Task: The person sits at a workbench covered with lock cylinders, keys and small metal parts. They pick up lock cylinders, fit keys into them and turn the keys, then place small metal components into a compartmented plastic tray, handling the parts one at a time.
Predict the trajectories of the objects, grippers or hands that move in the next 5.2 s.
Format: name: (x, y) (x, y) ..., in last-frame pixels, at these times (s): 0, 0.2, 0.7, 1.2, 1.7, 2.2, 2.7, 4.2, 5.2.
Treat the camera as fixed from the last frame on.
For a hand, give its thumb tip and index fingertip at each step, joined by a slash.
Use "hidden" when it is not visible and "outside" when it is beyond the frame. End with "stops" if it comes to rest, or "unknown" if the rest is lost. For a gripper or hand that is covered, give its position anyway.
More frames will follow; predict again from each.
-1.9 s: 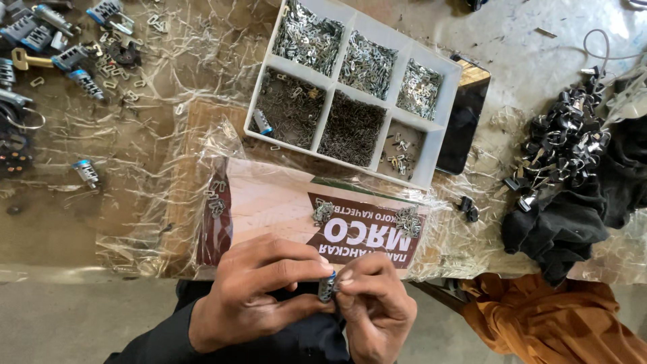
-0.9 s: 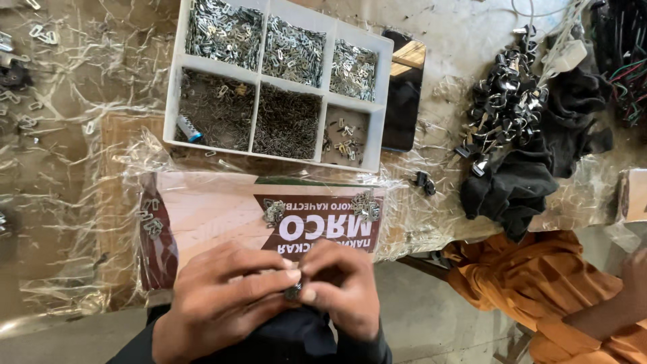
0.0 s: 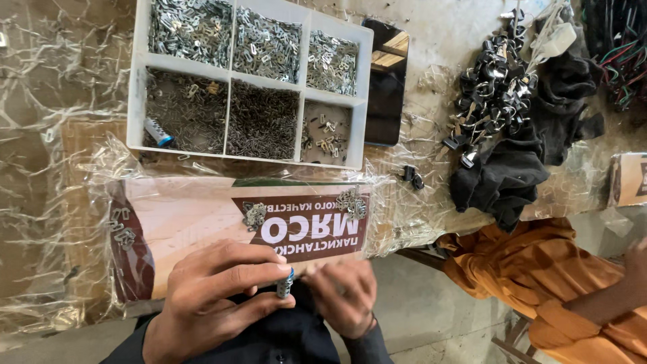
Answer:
lock cylinder with blue cap: (285, 283) (292, 285) (288, 291) (282, 302) (90, 299) (161, 302) (262, 301) (242, 288) (262, 299)
left hand: (287, 303)/(282, 268) (292, 306)/(291, 272) (291, 309)/(284, 271) (280, 319)/(282, 285) (118, 311)/(55, 287) (182, 313)/(141, 283) (259, 312)/(254, 282) (250, 302)/(235, 269) (264, 318)/(254, 280)
right hand: (306, 278)/(312, 263) (327, 287)/(336, 276) (301, 287)/(317, 283) (287, 293)/(293, 267) (188, 268)/(182, 230) (235, 294)/(222, 274) (281, 301)/(284, 285) (269, 291)/(273, 281) (277, 298)/(287, 297)

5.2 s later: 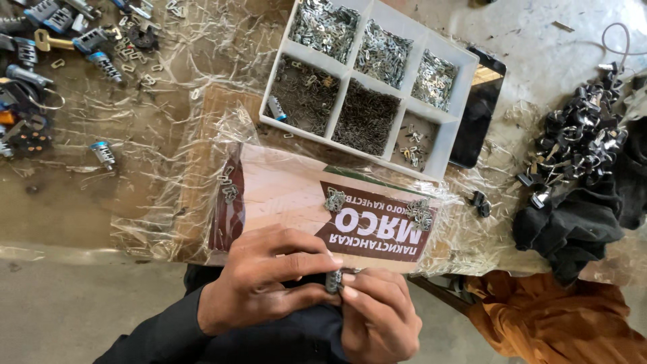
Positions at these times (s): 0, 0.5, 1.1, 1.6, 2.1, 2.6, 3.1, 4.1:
lock cylinder with blue cap: (334, 280) (330, 282) (179, 237) (296, 277) (326, 272) (330, 273) (348, 263) (350, 259)
black-headed keys on a ring: (480, 203) (480, 203) (480, 203) (480, 203) (480, 203) (480, 203) (480, 203) (359, 257)
left hand: (329, 299)/(334, 260) (327, 301)/(332, 264) (195, 256)/(160, 219) (295, 291)/(292, 251) (326, 293)/(322, 253) (329, 290)/(326, 255) (330, 266)/(346, 251) (339, 259)/(349, 246)
right hand: (339, 285)/(353, 286) (344, 282)/(352, 265) (241, 239)/(253, 189) (299, 304)/(308, 297) (352, 290)/(352, 278) (343, 290)/(348, 264) (446, 235)/(459, 227) (357, 265)/(364, 252)

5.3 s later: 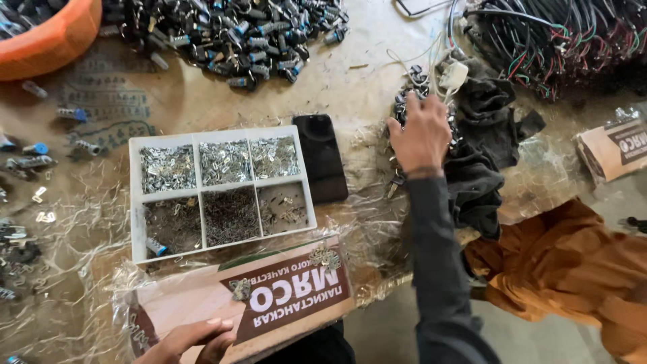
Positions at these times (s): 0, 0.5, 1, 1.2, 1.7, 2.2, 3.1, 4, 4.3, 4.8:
lock cylinder with blue cap: (156, 246) (156, 246) (156, 246) (156, 246) (161, 238) (166, 231) (225, 247) (215, 221) (212, 224) (219, 226)
black-headed keys on a ring: hidden (363, 231) (354, 263) (385, 233) (381, 216) (362, 229) stops
left hand: (227, 332)/(211, 319) (290, 309)/(286, 277) (286, 320)/(290, 302) (202, 306)/(203, 289) (158, 230)/(155, 229) (159, 246)/(158, 229) (235, 262)/(219, 232) (224, 235)/(201, 209) (224, 237)/(202, 211) (222, 238)/(207, 211)
right hand: (389, 121)/(407, 103) (363, 241)/(367, 227) (352, 275)/(353, 260) (397, 239)/(401, 224) (368, 217)/(371, 208) (372, 230)/(378, 223) (274, 218)/(276, 201) (236, 207)/(237, 202) (234, 217)/(235, 212) (238, 219)/(233, 214)

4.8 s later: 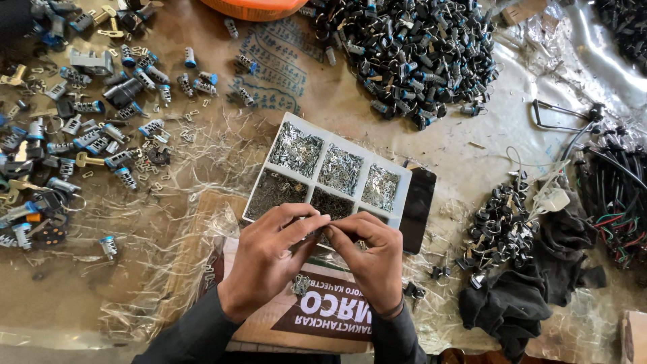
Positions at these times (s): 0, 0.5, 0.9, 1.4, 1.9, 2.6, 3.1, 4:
right hand: (331, 230)/(329, 224) (337, 225)/(333, 226) (334, 231)/(333, 220) (334, 232)/(339, 224) (336, 230)/(343, 226) (325, 219)/(330, 206) (330, 233)/(327, 227) (338, 226)/(341, 215)

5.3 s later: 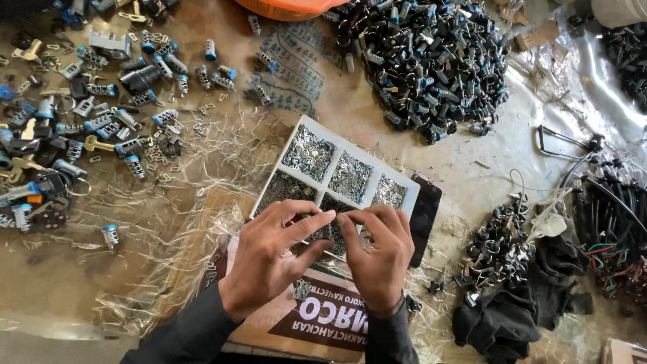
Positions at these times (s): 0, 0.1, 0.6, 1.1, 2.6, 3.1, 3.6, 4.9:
lock cylinder with blue cap: (328, 229) (327, 230) (328, 233) (329, 235) (308, 247) (313, 264) (309, 358) outside
left hand: (327, 246)/(331, 213) (326, 246)/(330, 212) (324, 246)/(331, 216) (328, 246)/(333, 217) (308, 260)/(306, 228) (318, 277)/(314, 248) outside/(311, 342) outside/(321, 356)
right hand: (343, 218)/(350, 214) (345, 225)/(347, 221) (338, 233)/(338, 230) (336, 236)/(339, 229) (482, 254)/(500, 248) outside/(409, 348) (319, 362)/(366, 339) outside

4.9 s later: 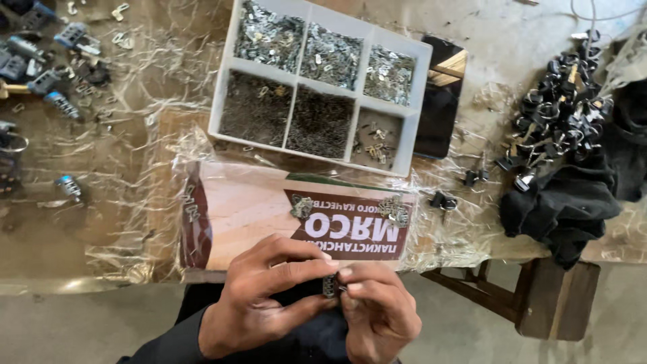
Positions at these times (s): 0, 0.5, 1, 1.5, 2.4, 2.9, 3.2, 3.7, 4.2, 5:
lock cylinder with blue cap: (330, 284) (314, 282) (140, 265) (279, 283) (310, 290) (311, 290) (316, 292) (318, 299) (323, 290) (332, 292)
left hand: (328, 301)/(332, 266) (310, 296)/(314, 265) (159, 276)/(118, 249) (285, 295)/(275, 262) (307, 308)/(310, 270) (308, 306)/(312, 269) (312, 306)/(317, 274) (311, 315)/(315, 281) (321, 305)/(322, 271) (324, 307)/(334, 274)
right hand: (346, 289)/(357, 284) (330, 280)/(334, 260) (211, 264)/(215, 220) (318, 288)/(323, 282) (323, 287)/(335, 285) (327, 288)/(330, 271) (330, 289)/(329, 273) (338, 284)/(349, 265) (337, 283)/(362, 258) (342, 289)/(350, 287)

